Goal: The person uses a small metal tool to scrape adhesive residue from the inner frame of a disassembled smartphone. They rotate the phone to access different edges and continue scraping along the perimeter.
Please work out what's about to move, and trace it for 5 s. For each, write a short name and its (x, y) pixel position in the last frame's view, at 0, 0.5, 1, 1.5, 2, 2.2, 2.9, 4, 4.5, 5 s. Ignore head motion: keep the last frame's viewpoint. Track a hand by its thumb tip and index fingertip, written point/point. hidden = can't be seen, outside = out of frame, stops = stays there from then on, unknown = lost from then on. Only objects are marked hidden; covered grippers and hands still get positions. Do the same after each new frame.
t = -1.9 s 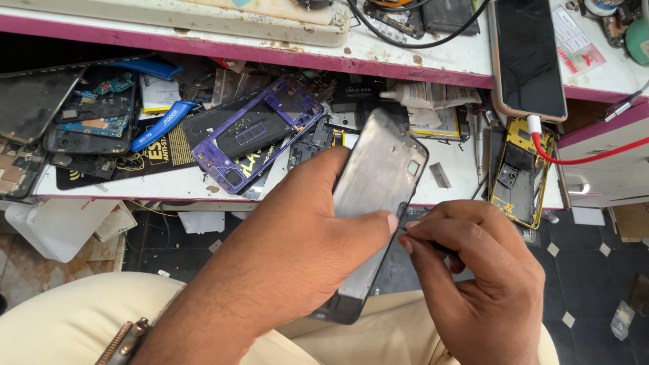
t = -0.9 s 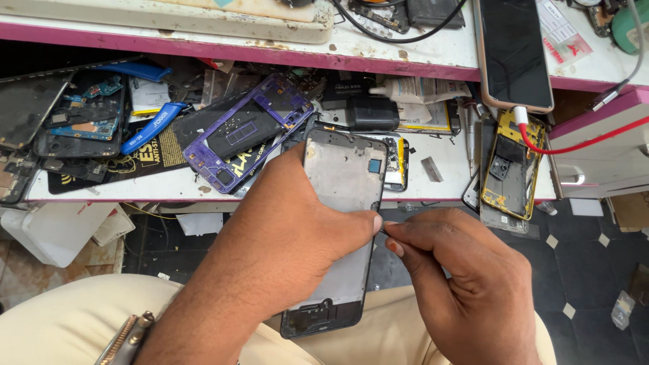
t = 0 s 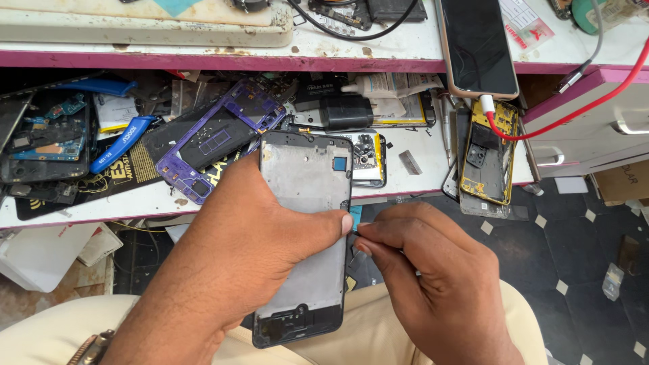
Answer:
black and silver phone frame: (302, 237) (300, 240) (318, 216) (333, 200) (332, 198) (329, 197) (328, 196) (327, 174) (343, 158) (312, 144)
dark metal tweezers: (377, 243) (386, 240) (394, 236) (402, 232) (400, 237) (414, 242) (414, 240) (340, 186) (350, 165) (317, 149)
small metal razor blade: (410, 162) (410, 162) (410, 162) (410, 162) (410, 162) (410, 162) (410, 162) (410, 162) (439, 171) hidden
left hand: (342, 223)/(344, 189) (343, 221)/(344, 184) (321, 210)/(354, 162) (320, 245)/(367, 191) (320, 245)/(365, 186) (319, 242)/(365, 188) (322, 241)/(365, 189) (323, 146)/(352, 181) (322, 113)/(370, 165) (285, 98)/(339, 141)
right hand: (368, 246)/(371, 234) (372, 241)/(370, 233) (391, 226)/(387, 216) (386, 228)/(382, 215) (391, 225)/(380, 215) (388, 226)/(385, 213) (387, 224)/(381, 214) (393, 249)/(405, 229) (436, 199)/(446, 178) outside/(462, 364)

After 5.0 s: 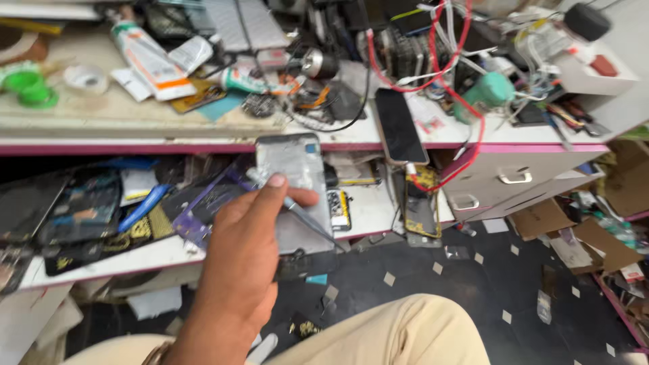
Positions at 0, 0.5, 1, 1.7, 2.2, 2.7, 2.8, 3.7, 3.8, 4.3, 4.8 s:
black and silver phone frame: (294, 208) (271, 225) (289, 243) (298, 232) (306, 241) (311, 244) (312, 244) (321, 245) (319, 246) (288, 224) (275, 226)
dark metal tweezers: (297, 211) (274, 234) (273, 275) (296, 278) (308, 288) (303, 292) (302, 291) (310, 289) (307, 291) (280, 265) (274, 266)
small metal razor blade: hidden hidden hidden (352, 310) (328, 320) (320, 328) (321, 328) (322, 328) (319, 329) (392, 270) (340, 223)
left hand: (277, 183)/(310, 205) (252, 202)/(291, 229) (252, 214)/(271, 273) (278, 212)/(287, 266) (294, 218)/(298, 265) (287, 221)/(295, 275) (289, 220)/(297, 274) (299, 226)/(304, 275) (297, 227)/(304, 275) (258, 208)/(276, 258) (253, 207)/(269, 262)
right hand: (405, 350)/(401, 339) (410, 324)/(404, 308) (396, 269)/(389, 258) (360, 319)/(356, 304) (341, 326)/(341, 309) (335, 336)/(335, 319) (336, 337)/(336, 320) (335, 334)/(339, 317) (333, 339)/(334, 326) (413, 281)/(410, 259) (357, 248)/(365, 230)

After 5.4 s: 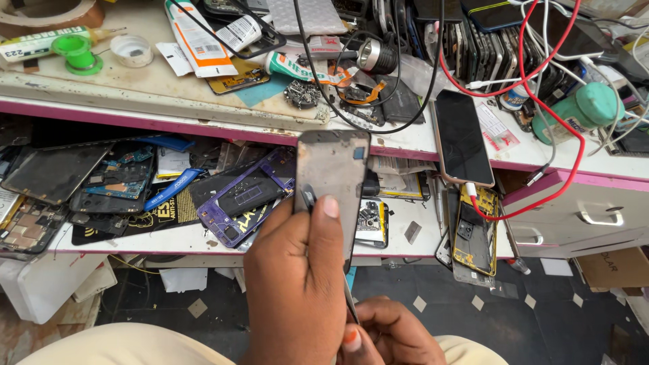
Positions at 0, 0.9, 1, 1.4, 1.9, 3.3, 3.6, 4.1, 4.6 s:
black and silver phone frame: (327, 211) (317, 197) (337, 211) (360, 244) (373, 271) (292, 218) (259, 203) (328, 199) (350, 171)
dark metal tweezers: (342, 274) (326, 258) (346, 277) (369, 223) (557, 327) (431, 347) (473, 301) (381, 332) (372, 317)
left hand: (328, 205)/(333, 251) (309, 185)/(318, 248) (335, 200)/(335, 254) (382, 226)/(374, 257) (384, 251)/(361, 305) (228, 245)/(312, 151) (119, 243)/(295, 156) (264, 200)/(368, 185) (296, 239)/(370, 213)
right hand: (355, 331)/(357, 318) (360, 342)/(372, 333) (364, 331)/(381, 314) (368, 327)/(376, 288) (511, 293)/(515, 279) (393, 328)/(402, 306) (464, 318)/(480, 273) (381, 330)/(392, 321) (376, 321)/(388, 312)

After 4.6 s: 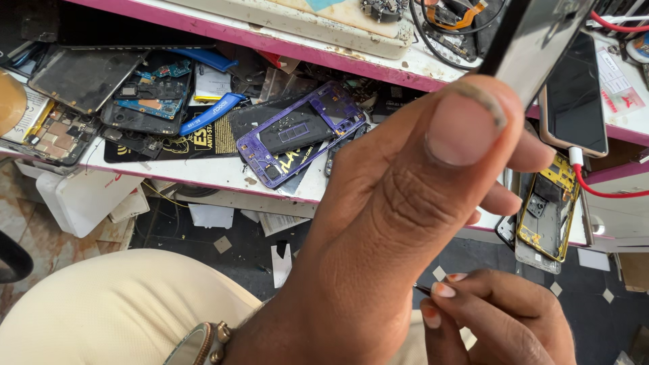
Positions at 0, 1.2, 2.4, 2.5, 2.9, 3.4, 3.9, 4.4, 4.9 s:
black and silver phone frame: (517, 71) (479, 188) (581, 158) (586, 159) (588, 156) (573, 132) (445, 146) (463, 144) (461, 154)
dark metal tweezers: (426, 291) (440, 309) (415, 293) (415, 294) (412, 292) (407, 290) (403, 288) (414, 287) (422, 287)
left hand: (413, 175)/(497, 159) (474, 94)/(507, 226) (465, 190)/(551, 224) (464, 195)/(549, 228) (464, 195)/(545, 223) (451, 176)/(537, 199) (401, 94)/(481, 125) unknown
right hand: (426, 295)/(452, 290) (400, 308)/(408, 305) (401, 323)/(401, 304) (402, 324)/(404, 305) (408, 305)/(410, 296) (410, 297)/(410, 295) (413, 288)/(417, 281) (414, 292)/(433, 280) (430, 293)/(434, 277)

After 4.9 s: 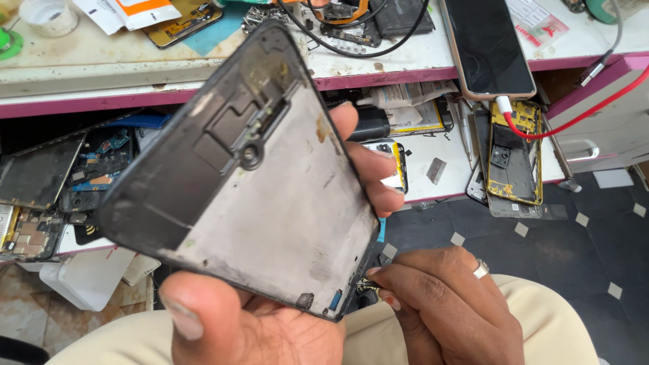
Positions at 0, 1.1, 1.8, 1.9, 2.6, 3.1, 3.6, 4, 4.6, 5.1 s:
black and silver phone frame: (269, 193) (260, 194) (257, 194) (254, 191) (255, 190) (252, 190) (264, 185) (287, 187) (302, 199) (297, 197)
dark metal tweezers: (375, 285) (368, 290) (369, 292) (369, 292) (368, 293) (365, 303) (363, 296) (361, 291) stops
right hand: (388, 286)/(382, 272) (376, 294)/(377, 280) (373, 299)/(378, 284) (373, 299)/(374, 282) (375, 298)/(374, 283) (368, 304)/(374, 292) (375, 294)/(379, 283) (360, 295)/(369, 285) (365, 306)/(367, 288) (368, 301)/(365, 282)

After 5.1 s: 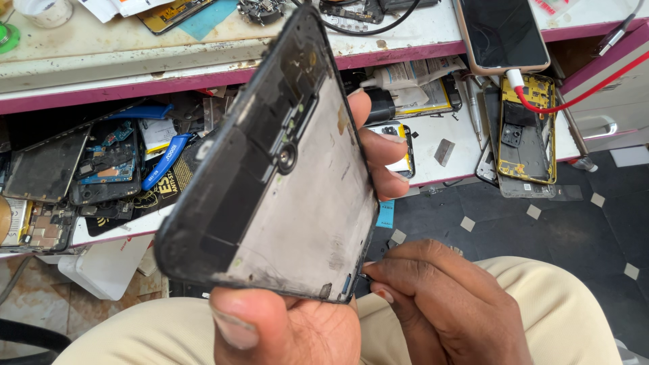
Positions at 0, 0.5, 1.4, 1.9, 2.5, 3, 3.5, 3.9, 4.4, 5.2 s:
black and silver phone frame: (292, 180) (281, 170) (309, 150) (319, 181) (302, 154) (285, 158) (279, 157) (274, 155) (270, 151) (267, 145)
dark metal tweezers: (367, 277) (391, 281) (377, 270) (374, 287) (390, 282) (405, 292) (403, 288) (374, 284) (370, 282) (377, 279)
right hand: (378, 287)/(374, 268) (369, 288)/(379, 269) (391, 281)/(387, 256) (376, 286)/(388, 276) (377, 291)/(395, 274) (374, 298)/(391, 278) (374, 295)/(385, 273) (378, 289)/(383, 271) (375, 291)/(378, 267) (385, 283)/(388, 265)

